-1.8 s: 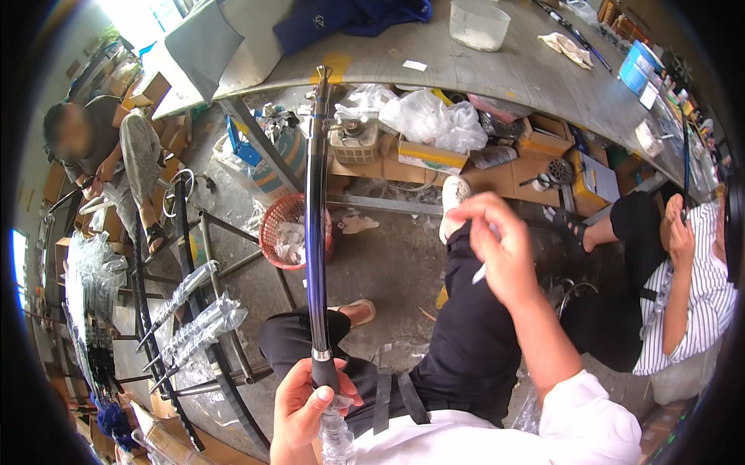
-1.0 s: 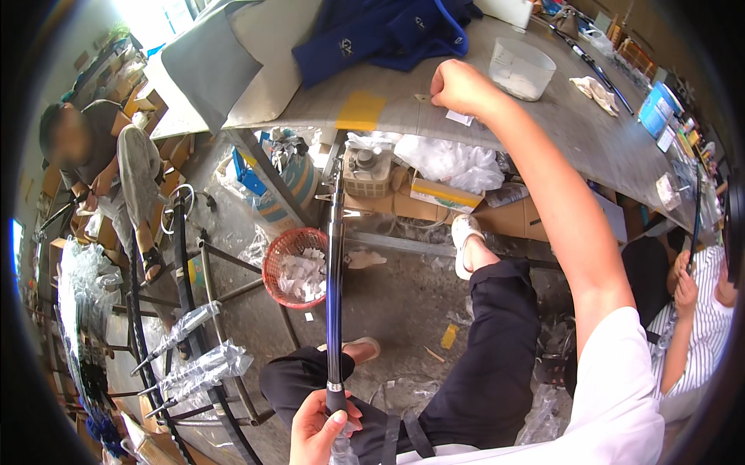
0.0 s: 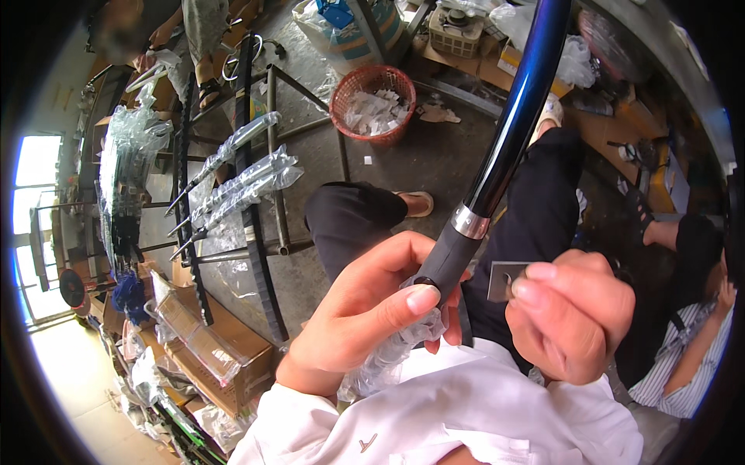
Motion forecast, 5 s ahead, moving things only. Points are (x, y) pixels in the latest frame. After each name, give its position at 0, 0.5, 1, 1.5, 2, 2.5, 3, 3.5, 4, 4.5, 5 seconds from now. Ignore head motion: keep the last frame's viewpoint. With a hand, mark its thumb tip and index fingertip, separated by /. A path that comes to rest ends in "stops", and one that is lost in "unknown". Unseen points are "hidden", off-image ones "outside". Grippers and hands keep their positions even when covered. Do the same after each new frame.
blue and black telescopic fishing rod: (508, 142) (541, 199) (548, 225) (544, 226) (540, 223) (538, 220) (539, 228) (535, 224) (532, 228) (541, 231) (526, 221)
small metal razor blade: (512, 280) (512, 320) (513, 336) (511, 329) (506, 319) (507, 332) (511, 317) (506, 302) (514, 324) (512, 314) (499, 290)
left hand: (434, 296)/(452, 244) (452, 348)/(461, 305) (438, 348)/(478, 317) (440, 346)/(473, 312) (441, 341)/(474, 310) (450, 327)/(482, 308) (444, 333)/(477, 314) (458, 333)/(480, 299) (444, 323)/(483, 308) (449, 325)/(483, 309) (464, 320)/(483, 296)
right hand: (506, 283)/(528, 283) (506, 316)/(517, 341) (506, 324)/(520, 351) (511, 312)/(518, 347) (511, 312)/(513, 336) (496, 329)/(517, 346) (500, 320)/(515, 337) (508, 303)/(510, 319) (504, 320)/(520, 339) (509, 307)/(524, 331) (503, 294)/(505, 306)

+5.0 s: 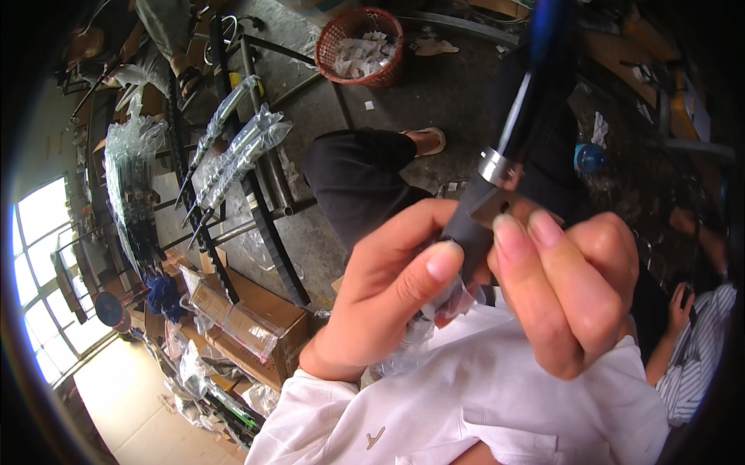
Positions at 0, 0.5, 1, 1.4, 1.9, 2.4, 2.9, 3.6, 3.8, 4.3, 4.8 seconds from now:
blue and black telescopic fishing rod: (526, 102) (526, 112) (528, 119) (524, 111) (529, 120) (525, 125) (520, 119) (524, 125) (549, 147) (550, 158) (526, 140)
small metal razor blade: (509, 209) (528, 249) (517, 238) (509, 222) (534, 257) (528, 251) (508, 228) (562, 249) (578, 260) (576, 264) (566, 269)
left hand: (456, 256)/(488, 221) (444, 274)/(451, 235) (453, 278)/(452, 235) (451, 244)/(472, 230) (457, 275)/(473, 230) (483, 286)/(453, 220) (484, 279)/(447, 213) (471, 237)/(495, 243) (487, 245)/(496, 274) (460, 231)/(489, 290) (467, 225)/(489, 263)
right hand: (516, 216)/(515, 229) (522, 239)/(547, 263) (521, 235)/(542, 253) (508, 228)/(527, 238) (535, 259)/(554, 273) (529, 245)/(557, 266) (514, 242)/(530, 243) (555, 267)/(576, 264) (576, 270)/(592, 273) (575, 276)/(587, 276) (569, 274)/(579, 280)

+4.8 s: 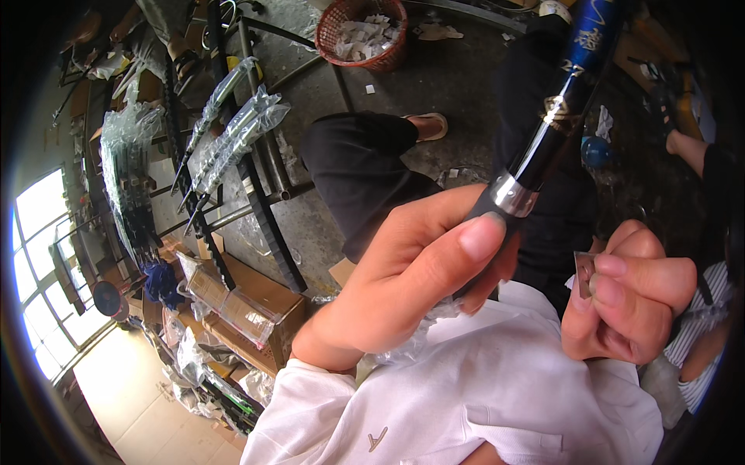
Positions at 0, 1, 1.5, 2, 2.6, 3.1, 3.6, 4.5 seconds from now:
blue and black telescopic fishing rod: (552, 128) (559, 114) (537, 101) (552, 117) (546, 124) (542, 115) (462, 88) (445, 80)
small metal razor blade: (584, 273) (577, 262) (577, 264) (589, 256) (589, 259) (584, 261) (607, 200) (505, 207)
small white cloth: hidden hidden hidden hidden (573, 275) (587, 278) (602, 282) (589, 161)
left hand: (487, 222)/(502, 261) (490, 198)/(514, 187) (486, 182)/(512, 162) (477, 182)/(515, 209) (481, 198)/(514, 231) (481, 198)/(510, 218) (483, 246)/(451, 185) (492, 235)/(440, 158)
right hand: (584, 276)/(601, 289) (575, 278)/(595, 276) (576, 274)/(596, 276) (588, 263)/(606, 260) (588, 269)/(604, 268) (584, 273)/(604, 268) (612, 221)/(608, 192) (611, 150)/(602, 131)

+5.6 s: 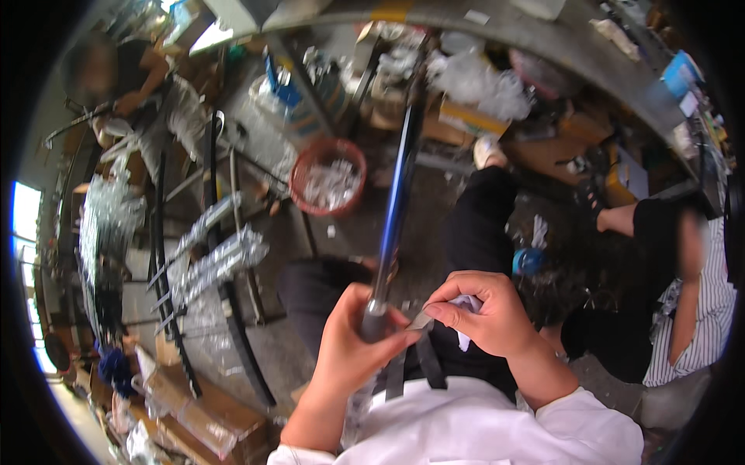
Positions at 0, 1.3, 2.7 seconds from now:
blue and black telescopic fishing rod: (393, 221) (429, 239) (496, 261)
small white cloth: (464, 314) (451, 274) (482, 322)
left hand: (416, 333)/(386, 306) (416, 334)/(384, 305) (454, 368)/(425, 338)
right hand: (435, 309)/(437, 304) (455, 250)/(458, 253) (465, 331)/(479, 319)

